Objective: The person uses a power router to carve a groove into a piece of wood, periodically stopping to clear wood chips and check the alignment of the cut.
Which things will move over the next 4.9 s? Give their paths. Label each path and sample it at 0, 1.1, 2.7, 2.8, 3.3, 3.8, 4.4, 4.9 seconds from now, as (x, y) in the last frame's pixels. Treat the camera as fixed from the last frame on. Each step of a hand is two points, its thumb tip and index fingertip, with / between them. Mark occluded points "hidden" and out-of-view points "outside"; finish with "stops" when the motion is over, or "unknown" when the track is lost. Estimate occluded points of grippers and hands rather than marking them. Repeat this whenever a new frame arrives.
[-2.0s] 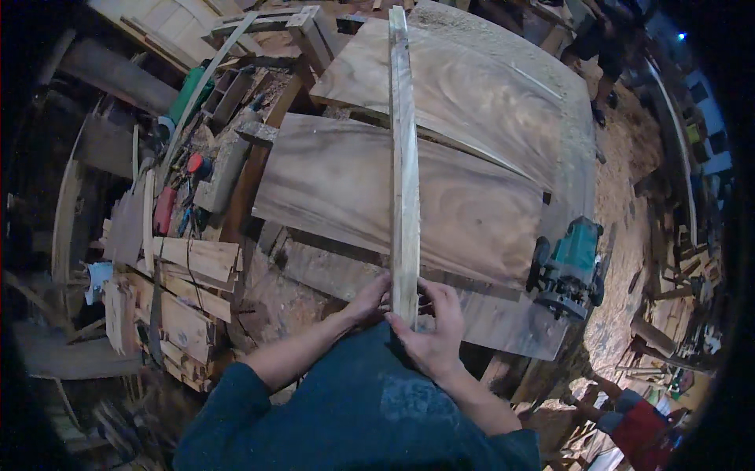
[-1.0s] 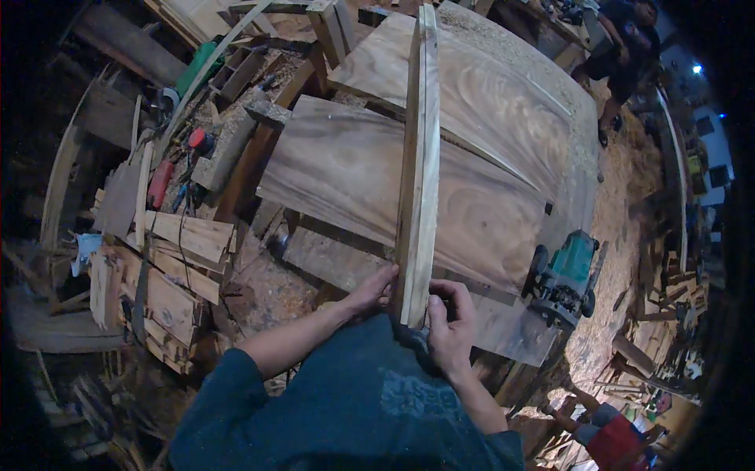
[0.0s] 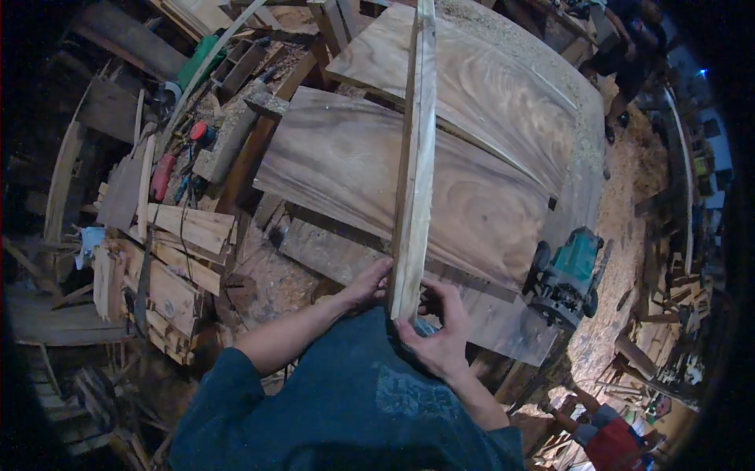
long wooden plank with a dark knot: (416, 153) (413, 162) (343, 197) (379, 191) (429, 167) (414, 148) (445, 93) (458, 92)
left hand: (389, 261)/(394, 272) (359, 264)/(351, 258) (238, 125)/(230, 125) (295, 79)/(290, 82) (405, 144)/(397, 129) (342, 230)/(355, 239) (286, 105)/(340, 109) (312, 98)/(371, 108)
right hand: (399, 320)/(424, 281) (406, 314)/(428, 290) (444, 273)/(474, 274) (442, 310)/(464, 312) (391, 297)/(397, 296) (466, 268)/(441, 272) (560, 193)/(543, 187) (574, 187)/(559, 181)

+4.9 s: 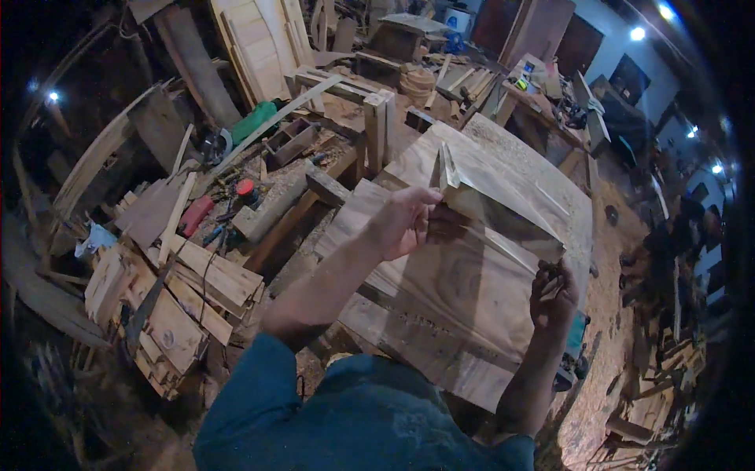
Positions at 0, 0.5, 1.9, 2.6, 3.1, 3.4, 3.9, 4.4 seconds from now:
long wooden plank with a dark knot: (493, 203) (492, 202) (485, 204) (433, 243) (428, 248) (432, 253) (429, 245) (429, 245)
left hand: (433, 191)/(459, 206) (438, 194)/(463, 204) (424, 194)/(451, 204) (382, 299)/(369, 316) (396, 288)/(385, 278) (412, 280)/(402, 268) (543, 324)/(535, 317) (544, 344)/(537, 327)
right hand: (565, 259)/(556, 257) (566, 261)/(555, 256) (560, 261)/(546, 256) (443, 339)/(439, 348) (436, 351)/(432, 358) (474, 370)/(470, 366) (575, 370)/(576, 372) (584, 383)/(580, 380)

